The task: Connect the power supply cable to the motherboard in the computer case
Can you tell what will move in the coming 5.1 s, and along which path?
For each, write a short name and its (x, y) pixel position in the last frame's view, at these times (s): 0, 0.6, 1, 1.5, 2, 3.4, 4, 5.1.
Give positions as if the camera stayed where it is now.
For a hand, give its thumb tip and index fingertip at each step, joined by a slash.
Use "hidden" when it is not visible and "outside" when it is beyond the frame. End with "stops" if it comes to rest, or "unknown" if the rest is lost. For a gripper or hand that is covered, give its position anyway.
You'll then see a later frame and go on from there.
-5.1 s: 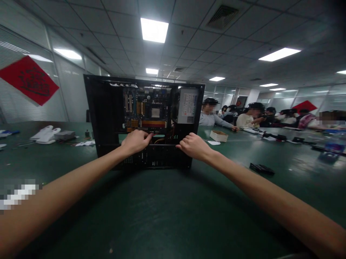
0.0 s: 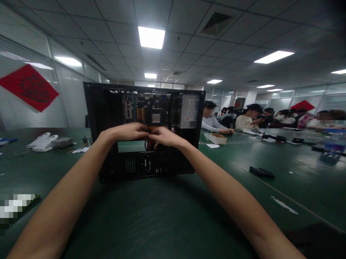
multicolored power supply cable with connector: (150, 141) (166, 133) (165, 132) (165, 128) (166, 129) (167, 131) (167, 130) (158, 141)
left hand: (149, 137)/(149, 137) (155, 130)/(156, 127) (155, 130)/(153, 131) (157, 129)/(148, 128) (159, 127)/(151, 124) (162, 126)/(165, 108) (159, 113)/(162, 100) (152, 134)/(154, 135)
right hand: (148, 138)/(149, 141) (154, 121)/(154, 114) (159, 118)/(156, 111) (157, 121)/(150, 118) (157, 123)/(151, 112) (163, 123)/(156, 94) (159, 110)/(155, 93) (164, 133)/(161, 133)

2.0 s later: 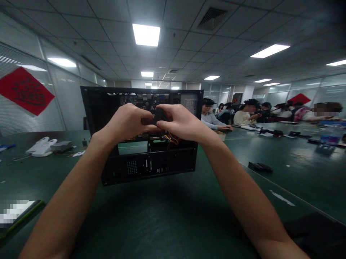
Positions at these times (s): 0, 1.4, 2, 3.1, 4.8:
multicolored power supply cable with connector: (166, 129) (167, 131) (167, 130) (158, 140) (154, 142)
left hand: (159, 128)/(151, 125) (161, 127)/(164, 109) (158, 114)/(161, 101) (152, 134)/(154, 135) unknown
right hand: (157, 124)/(150, 113) (163, 124)/(155, 95) (158, 112)/(154, 94) (164, 132)/(161, 133) (157, 137)/(154, 136)

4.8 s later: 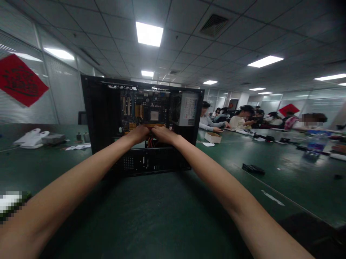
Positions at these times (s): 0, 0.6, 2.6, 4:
multicolored power supply cable with connector: (151, 140) (151, 141) (153, 142) (164, 141)

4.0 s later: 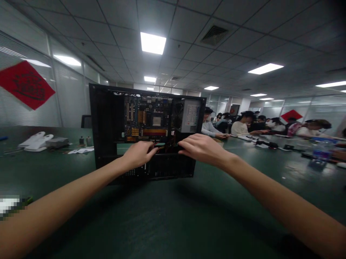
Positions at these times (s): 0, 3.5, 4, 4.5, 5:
black computer case: (146, 134) (147, 142) (153, 135) (148, 134) (150, 134)
right hand: (179, 153)/(181, 148) (155, 200)/(159, 186) (189, 170)/(183, 160) (183, 160)/(185, 158) (154, 173)/(152, 172)

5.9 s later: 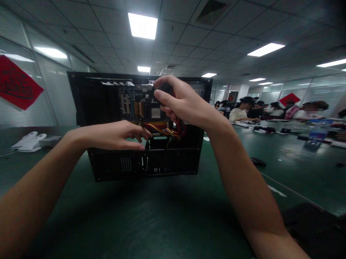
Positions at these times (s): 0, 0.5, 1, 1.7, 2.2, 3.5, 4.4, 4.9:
multicolored power supply cable with connector: (173, 124) (165, 130) (158, 128) (159, 132) (157, 132) (150, 124) (155, 140) (155, 140)
left hand: (145, 148)/(152, 141) (158, 127)/(157, 125) (150, 121)/(145, 117) (145, 119)/(145, 117) (148, 123)/(142, 119) (140, 112)/(142, 104) unknown
right hand: (150, 89)/(151, 86) (144, 108)/(149, 115) (144, 105)/(150, 113) (144, 119)/(142, 110) (148, 114)/(143, 114) (154, 108)/(140, 100) (164, 136)/(163, 136) (164, 137)/(163, 137)

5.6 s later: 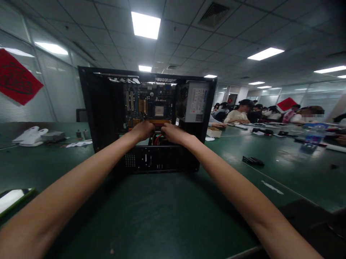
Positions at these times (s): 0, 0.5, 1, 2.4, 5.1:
black computer case: (148, 122) (148, 122) (148, 122) (148, 122) (122, 124)
right hand: (164, 135)/(162, 134) (161, 132)/(158, 131) (161, 133)/(161, 132) (164, 130)/(166, 133) (63, 186)/(76, 188)

